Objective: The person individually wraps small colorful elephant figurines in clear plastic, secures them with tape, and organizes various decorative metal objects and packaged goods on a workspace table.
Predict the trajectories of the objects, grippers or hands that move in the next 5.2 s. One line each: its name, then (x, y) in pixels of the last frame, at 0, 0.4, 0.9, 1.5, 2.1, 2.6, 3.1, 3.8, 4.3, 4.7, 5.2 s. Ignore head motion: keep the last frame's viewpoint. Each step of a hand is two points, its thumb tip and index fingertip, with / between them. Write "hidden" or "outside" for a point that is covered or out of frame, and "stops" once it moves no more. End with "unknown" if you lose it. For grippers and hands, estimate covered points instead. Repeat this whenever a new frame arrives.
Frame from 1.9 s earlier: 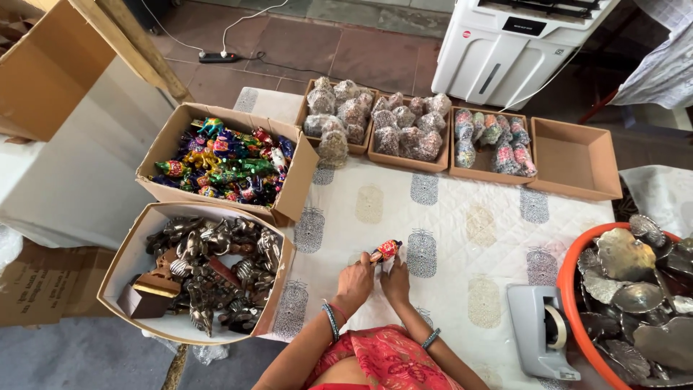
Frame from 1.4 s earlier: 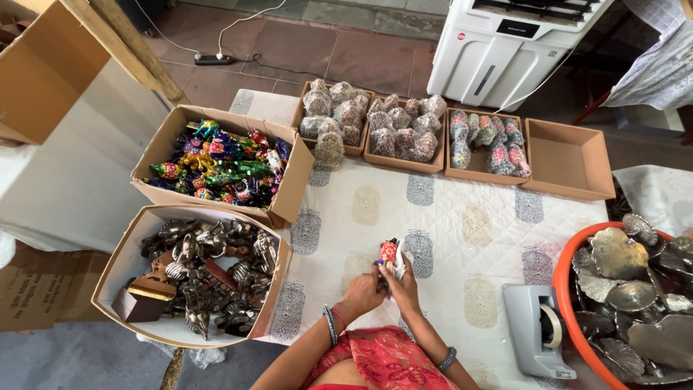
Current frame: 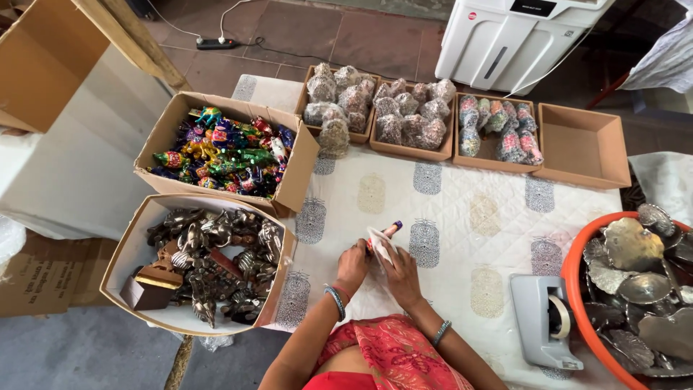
white wiping cloth: (380, 244) (402, 223) (380, 259) (386, 236) (388, 257) (377, 231) (366, 232) (408, 238) (389, 225) (392, 226) (404, 219)
right hand: (388, 264)/(380, 248) (394, 239)/(407, 216) (374, 263)/(389, 241) (388, 242)/(392, 223) (388, 269)/(386, 250) (370, 226)/(377, 222) (358, 243)/(363, 237) (404, 250)/(413, 231) (392, 229)/(392, 212) (396, 229)/(395, 214) (412, 221)/(409, 210)

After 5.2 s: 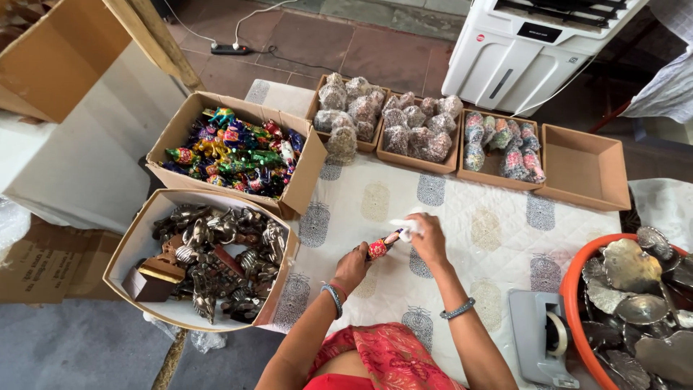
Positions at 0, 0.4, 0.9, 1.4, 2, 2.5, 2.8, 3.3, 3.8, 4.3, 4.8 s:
blue and red painted camel figurine: (378, 248) (377, 248) (371, 240) (352, 246) (344, 260) (346, 249) (352, 247) (353, 254) (355, 246) (349, 246) (360, 247)
white wiping cloth: (408, 226) (399, 242) (389, 260) (392, 248) (346, 233) (353, 234) (377, 264) (355, 236) (366, 269) (358, 238) (386, 246)
left hand: (371, 261)/(364, 252) (369, 261)/(364, 250) (365, 246)/(356, 241) (360, 265)/(355, 248) (356, 270)/(346, 249) (355, 269)/(345, 249) (355, 267)/(345, 247) (361, 265)/(353, 239) (353, 260)/(356, 260) stops
right hand: (415, 229)/(413, 218) (399, 244)/(392, 231) (389, 263)/(393, 249) (387, 249)/(403, 230) (340, 244)/(338, 229) (356, 252)/(350, 233) (379, 280)/(369, 260) (353, 247)/(351, 230) (371, 285)/(361, 268) (361, 253)/(355, 236) (385, 260)/(381, 242)

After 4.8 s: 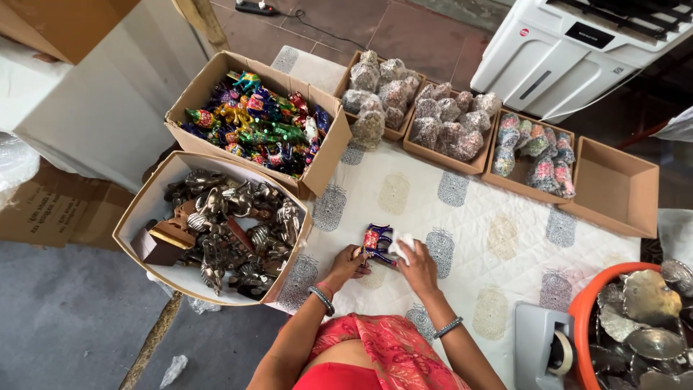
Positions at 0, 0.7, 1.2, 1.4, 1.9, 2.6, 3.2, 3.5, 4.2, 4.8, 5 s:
blue and red painted camel figurine: (374, 243) (378, 244) (392, 248) (396, 244) (403, 242) (401, 241) (403, 245) (386, 247) (391, 242) (404, 239) (401, 237)
white wiping cloth: (402, 246) (391, 265) (408, 235) (409, 232) (415, 247) (420, 220) (414, 225) (394, 232) (399, 231) (398, 249) (395, 254)
left hand: (366, 254)/(365, 252) (370, 261)/(369, 254) (388, 256)/(391, 242) (387, 254)/(385, 246) (388, 253)/(385, 245) (387, 255)/(384, 248) (386, 256)/(385, 248) (385, 253)/(382, 237) (384, 248)/(384, 221) (392, 233)/(383, 221) (392, 232)/(384, 223)
right hand: (398, 260)/(396, 241) (387, 279)/(392, 259) (406, 241)/(414, 228) (405, 234)/(412, 226) (412, 244)/(420, 236) (417, 230)/(424, 216) (410, 226)/(415, 222) (392, 241)/(395, 228) (398, 245)/(395, 230) (387, 260)/(399, 243) (384, 262)/(394, 245)

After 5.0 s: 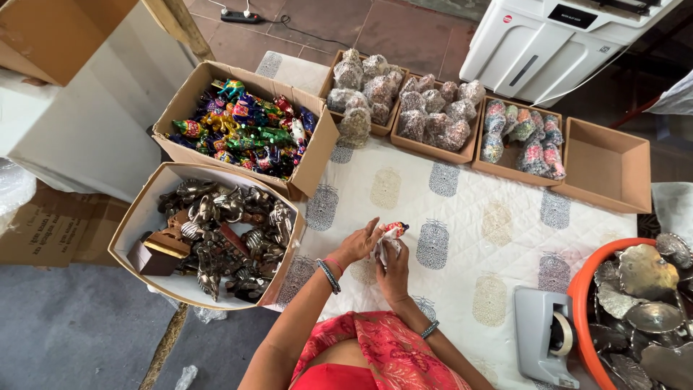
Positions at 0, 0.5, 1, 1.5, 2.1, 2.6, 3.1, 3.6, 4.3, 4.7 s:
blue and red painted camel figurine: (393, 231) (394, 233) (388, 239) (394, 241) (386, 252) (402, 239) (394, 246) (392, 241) (400, 253) (400, 251)
white wiping cloth: (388, 248) (395, 260) (391, 227) (389, 223) (403, 250) (413, 246) (404, 268) (399, 250) (408, 273) (430, 243)
left hand: (383, 227)/(376, 218) (385, 235)/(381, 234) (386, 261)/(376, 221) (391, 252)/(378, 217) (377, 253)/(358, 232) (405, 240)/(403, 224) (394, 257)/(386, 218) (386, 263)/(385, 222) (391, 267)/(394, 224) (395, 263)/(401, 240)
right hand: (378, 257)/(386, 239) (394, 261)/(397, 250) (391, 232)/(385, 226) (385, 227)/(385, 226) (398, 247)/(405, 240) (416, 237)/(418, 227) (406, 262)/(411, 248) (395, 254)/(395, 243) (412, 251)/(408, 246) (434, 243)/(435, 233)

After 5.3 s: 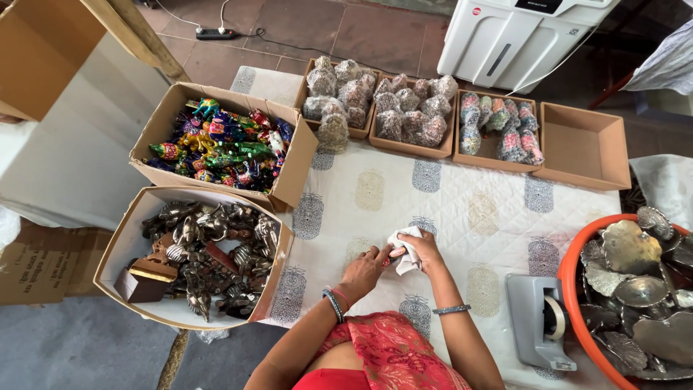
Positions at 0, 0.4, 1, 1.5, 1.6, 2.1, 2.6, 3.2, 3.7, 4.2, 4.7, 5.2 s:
blue and red painted camel figurine: (389, 258) (388, 251) (388, 250) (390, 255) (393, 253) (389, 256) (389, 251) (378, 247) (378, 248) (380, 248) (375, 247) (382, 247)
white wiping cloth: (406, 248) (395, 268) (397, 266) (403, 253) (413, 238) (406, 250) (402, 245) (395, 275) (392, 268) (391, 262) (387, 274) (397, 246)
left hand: (381, 271)/(389, 243) (379, 267)/(385, 238) (379, 267)/(382, 237) (374, 268)/(386, 244) (377, 268)/(388, 238) (380, 268)/(379, 240) (380, 263)/(377, 239) (377, 259)/(371, 240) stops
right hand: (400, 235)/(400, 232) (399, 248)/(396, 245) (400, 250)/(399, 244) (406, 253)/(409, 240) (410, 239)/(417, 224) (391, 244)/(398, 243) (401, 229)/(398, 228) (399, 270)/(401, 257) (391, 253)/(393, 240) (394, 253)/(393, 243) (391, 268)/(392, 255) (393, 238)/(393, 230)

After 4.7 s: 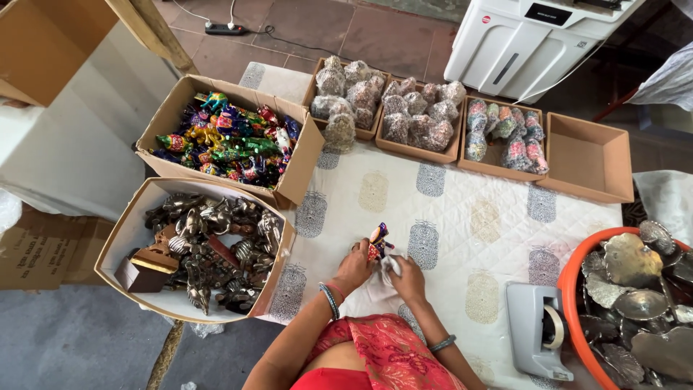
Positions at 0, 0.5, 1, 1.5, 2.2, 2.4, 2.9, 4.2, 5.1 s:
blue and red painted camel figurine: (376, 246) (382, 247) (386, 248) (390, 257) (386, 261) (387, 259) (392, 255) (392, 238) (388, 242)
white wiping cloth: (387, 273) (398, 245) (414, 251) (403, 238) (398, 249) (401, 254) (403, 253) (418, 229) (402, 237)
left hand: (374, 261)/(367, 240) (376, 264)/(370, 240) (381, 263)/(373, 242) (383, 274)/(382, 241) (385, 276)/(380, 243) (378, 280)/(378, 241) (377, 276)/(372, 239) (378, 246)/(374, 243) (374, 255)/(372, 248)
right hand: (390, 267)/(392, 255) (394, 237)/(394, 230) (414, 245)/(414, 242) (399, 231)/(400, 228) (391, 259)/(397, 240) (394, 257)/(411, 239) (388, 264)/(397, 245) (418, 241)/(422, 224) (401, 251)/(402, 225)

